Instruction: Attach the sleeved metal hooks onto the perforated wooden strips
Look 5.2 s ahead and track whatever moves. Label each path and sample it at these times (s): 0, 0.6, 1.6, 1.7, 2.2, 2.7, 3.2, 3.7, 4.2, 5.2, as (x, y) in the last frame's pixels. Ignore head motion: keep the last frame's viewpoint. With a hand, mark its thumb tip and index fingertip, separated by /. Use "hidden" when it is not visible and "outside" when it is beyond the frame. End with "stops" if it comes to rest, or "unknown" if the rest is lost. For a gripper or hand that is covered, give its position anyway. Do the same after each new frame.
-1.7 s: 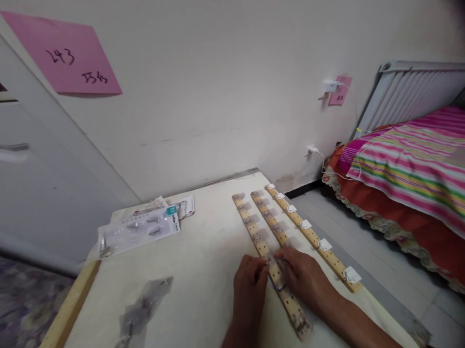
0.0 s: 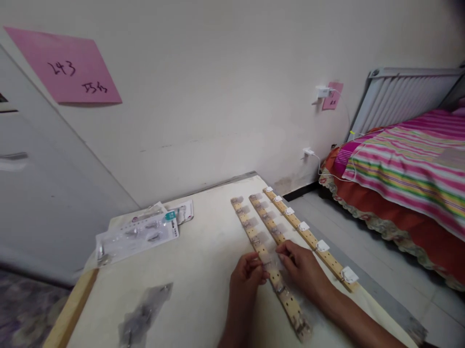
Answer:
left hand: (265, 265)/(260, 258) (266, 268)/(260, 265) (263, 272)/(264, 272) (263, 272)/(265, 271) (262, 273)/(267, 272) (262, 272)/(266, 272) (263, 269)/(267, 271) (263, 269)/(267, 271) (262, 271)/(265, 265) (263, 273)/(266, 262)
right hand: (283, 255)/(279, 259) (286, 257)/(277, 250) (282, 270)/(272, 269) (281, 270)/(271, 268) (279, 271)/(273, 272) (282, 271)/(273, 272) (284, 273)/(273, 272) (285, 270)/(273, 267) (288, 266)/(278, 265) (280, 271)/(269, 265)

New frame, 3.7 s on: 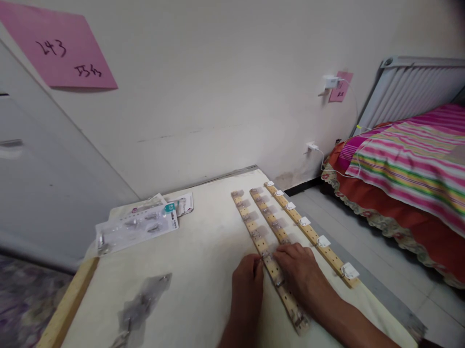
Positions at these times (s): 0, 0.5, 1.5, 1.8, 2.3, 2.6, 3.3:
left hand: (261, 263)/(266, 264) (260, 265)/(264, 259) (262, 266)/(265, 256) stops
right hand: (284, 264)/(272, 261) (287, 260)/(277, 259) (279, 265)/(268, 258) (277, 264)/(268, 258) (274, 266)/(265, 259) (273, 263)/(265, 259) (279, 263)/(267, 254)

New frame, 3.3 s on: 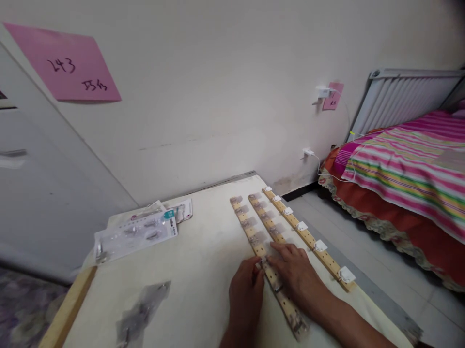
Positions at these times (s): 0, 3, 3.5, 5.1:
long perforated wooden strip: (68, 313) outside outside outside
metal hook with clear sleeve: (264, 262) (277, 279) stops

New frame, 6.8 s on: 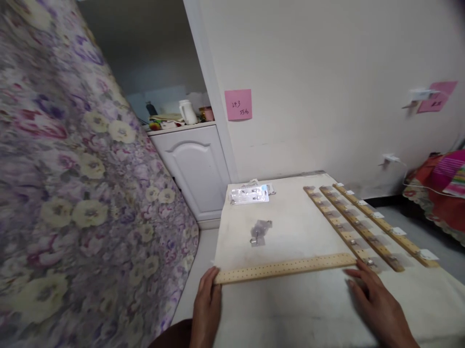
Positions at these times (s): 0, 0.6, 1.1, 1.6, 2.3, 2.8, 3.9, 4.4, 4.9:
long perforated wooden strip: (287, 267) (283, 270) (287, 275) (290, 280) stops
metal hook with clear sleeve: hidden hidden (254, 232) (247, 245) (239, 263) (221, 273) (217, 285) stops
right hand: (351, 282)/(348, 273) (279, 250)/(276, 252) (260, 238)/(259, 242) (246, 249)/(247, 255) (246, 253)/(245, 251) (224, 263)/(224, 263) (222, 271)/(221, 272) stops

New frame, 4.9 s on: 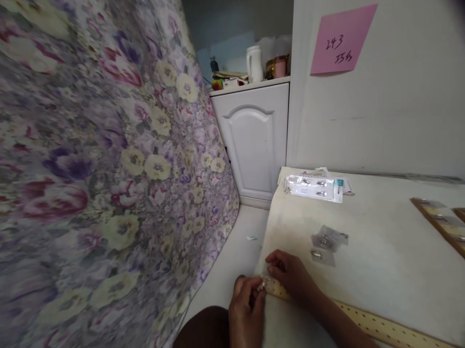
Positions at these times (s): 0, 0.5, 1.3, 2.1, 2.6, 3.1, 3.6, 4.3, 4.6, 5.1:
long perforated wooden strip: (356, 319) (356, 319) (356, 319) (356, 319) (363, 320) (370, 321) (379, 322) (304, 298) stops
metal hook with clear sleeve: (264, 282) (263, 283) (262, 280) (263, 278) (265, 277) (267, 276) stops
metal hook with clear sleeve: (320, 255) (320, 255) (320, 255) (320, 255) (320, 255) (318, 250) (322, 254) (302, 276) (288, 283) (292, 286)
left hand: (264, 288)/(265, 285) (264, 289)/(266, 286) (265, 287)/(262, 278) (262, 286)/(264, 273) unknown
right hand: (273, 269)/(267, 265) (269, 275)/(267, 266) (269, 279)/(265, 262) (269, 276)/(268, 264) (281, 264)/(280, 255) (330, 258)/(322, 249) (333, 262)/(329, 253) (301, 260)/(298, 265) (289, 269)/(284, 274) (289, 271)/(282, 275)

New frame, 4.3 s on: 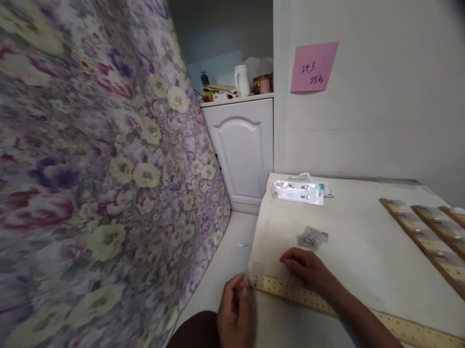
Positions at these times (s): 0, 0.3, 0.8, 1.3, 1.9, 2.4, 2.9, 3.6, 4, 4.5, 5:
metal hook with clear sleeve: (286, 274) (275, 282) (279, 284) stops
left hand: (247, 288)/(243, 278) (265, 314)/(268, 306) (275, 311)/(274, 292) (275, 315)/(279, 294) (275, 316)/(280, 293) (275, 317)/(282, 295) (275, 317)/(282, 297) (279, 304)/(283, 293) (276, 300)/(284, 297) (278, 298)/(283, 295) (278, 299)/(285, 304)
right hand: (286, 259)/(284, 264) (275, 269)/(271, 274) (276, 271)/(270, 275) (277, 271)/(272, 276) (278, 271)/(273, 276) (278, 271)/(273, 277) (279, 272)/(274, 277) (279, 270)/(274, 275) (280, 271)/(274, 276) (280, 271)/(274, 276) (280, 275)/(276, 275)

